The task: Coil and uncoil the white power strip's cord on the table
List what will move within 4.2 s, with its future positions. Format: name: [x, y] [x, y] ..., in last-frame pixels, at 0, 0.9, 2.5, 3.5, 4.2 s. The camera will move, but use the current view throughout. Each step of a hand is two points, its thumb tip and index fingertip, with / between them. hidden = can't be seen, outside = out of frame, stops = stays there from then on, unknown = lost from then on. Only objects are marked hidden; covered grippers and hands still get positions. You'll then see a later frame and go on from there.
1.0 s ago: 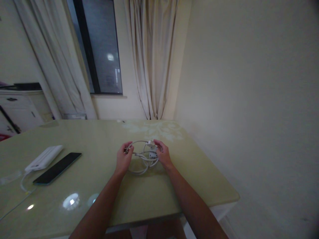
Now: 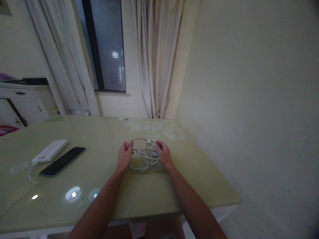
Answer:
white power strip with cord: [148, 154] [148, 154] [150, 153] [146, 149] [151, 148]
left hand: [133, 141]/[131, 148] [134, 143]/[138, 143] unknown
right hand: [156, 146]/[155, 141] [159, 147]/[158, 141] [158, 147]/[162, 136] [152, 152]/[153, 140] [144, 158]/[139, 144]

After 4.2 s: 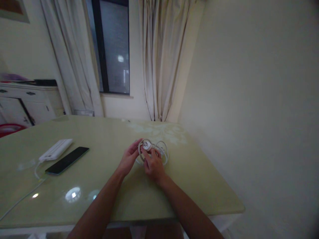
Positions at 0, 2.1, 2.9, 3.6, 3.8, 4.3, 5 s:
white power strip with cord: [154, 151] [146, 153] [164, 149] [153, 156] [151, 156] [148, 153] [154, 158]
left hand: [142, 148]/[142, 139] [116, 144]/[118, 145] [131, 143]/[135, 148] [145, 151]/[147, 149] [144, 151]/[145, 151] [140, 148]/[140, 148] [138, 147]/[139, 149]
right hand: [146, 160]/[141, 147] [158, 148]/[156, 146] [177, 143]/[174, 144] [167, 143]/[162, 146] [164, 144]/[159, 148] [163, 144]/[160, 143] [173, 142]/[168, 145]

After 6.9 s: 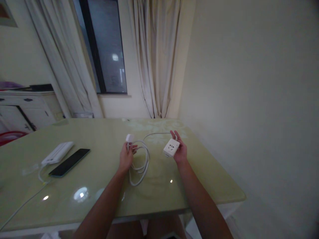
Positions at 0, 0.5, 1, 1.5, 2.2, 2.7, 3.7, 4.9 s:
white power strip with cord: [150, 154] [147, 152] [132, 161] [130, 163] [149, 170] [149, 169] [146, 157] [150, 155]
left hand: [134, 144]/[132, 144] [139, 148]/[136, 146] [133, 142]/[133, 142] [129, 142]/[128, 142] [150, 151]/[150, 152] [154, 160]/[152, 155] [144, 148]/[140, 148] [130, 146]/[130, 144]
right hand: [175, 141]/[175, 132] [168, 140]/[167, 135] [157, 147]/[153, 145] [151, 157]/[145, 157] [149, 150]/[150, 152] [151, 148]/[157, 149] [144, 162]/[148, 149] [164, 143]/[161, 142]

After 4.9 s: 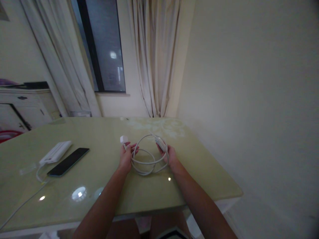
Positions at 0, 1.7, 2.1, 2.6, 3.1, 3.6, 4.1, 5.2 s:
white power strip with cord: [150, 154] [154, 156] [158, 160] [147, 159] [146, 158] [145, 152] [144, 148] [149, 141]
left hand: [130, 145]/[130, 143] [143, 147]/[141, 140] [133, 149]/[132, 150] [117, 148]/[120, 144] [110, 135]/[113, 136] [82, 108]/[79, 101] [131, 161]/[131, 158] [126, 147]/[130, 148]
right hand: [163, 142]/[160, 141] [151, 150]/[154, 142] [172, 138]/[173, 140] [167, 143]/[168, 143] [167, 140]/[169, 141] [179, 135]/[183, 138] unknown

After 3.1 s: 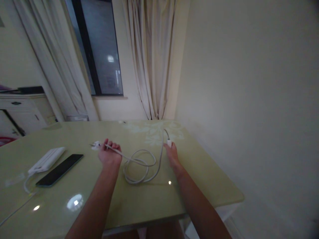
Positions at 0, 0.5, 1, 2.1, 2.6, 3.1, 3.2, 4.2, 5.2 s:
white power strip with cord: [143, 163] [141, 157] [141, 153] [146, 145] [144, 148] [144, 149] [143, 149] [141, 148] [141, 149]
left hand: [105, 140]/[108, 141] [72, 113]/[69, 105] [127, 166]/[127, 163] [122, 152]/[127, 152] [121, 155]/[121, 158] [119, 155]/[118, 149] [118, 155]/[117, 150] [136, 154]/[139, 153] [139, 156]/[140, 158]
right hand: [165, 143]/[167, 144] [177, 138]/[181, 141] unknown

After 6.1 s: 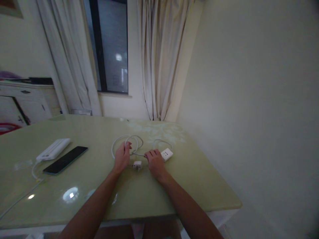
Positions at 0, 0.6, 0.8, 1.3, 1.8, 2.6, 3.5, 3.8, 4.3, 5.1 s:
white power strip with cord: [143, 150] [142, 150] [142, 150] [143, 149] [145, 148] [144, 148] [137, 146] [135, 145] [137, 143] [139, 148]
left hand: [128, 143]/[131, 145] [127, 140]/[130, 142] [132, 143]/[132, 144] [136, 148]/[138, 147] [143, 153]/[141, 157] [141, 150]/[137, 153] [125, 142]/[127, 142] [114, 142]/[116, 141] [114, 142]/[117, 143] [141, 153]/[145, 153]
right hand: [146, 156]/[144, 155] [153, 149]/[151, 149] [153, 149]/[151, 149] [152, 149]/[151, 149] [151, 149]/[150, 148] [150, 150]/[149, 150] [162, 153]/[165, 147] [165, 148]/[165, 142] [176, 151]/[167, 141] [157, 155]/[157, 148]

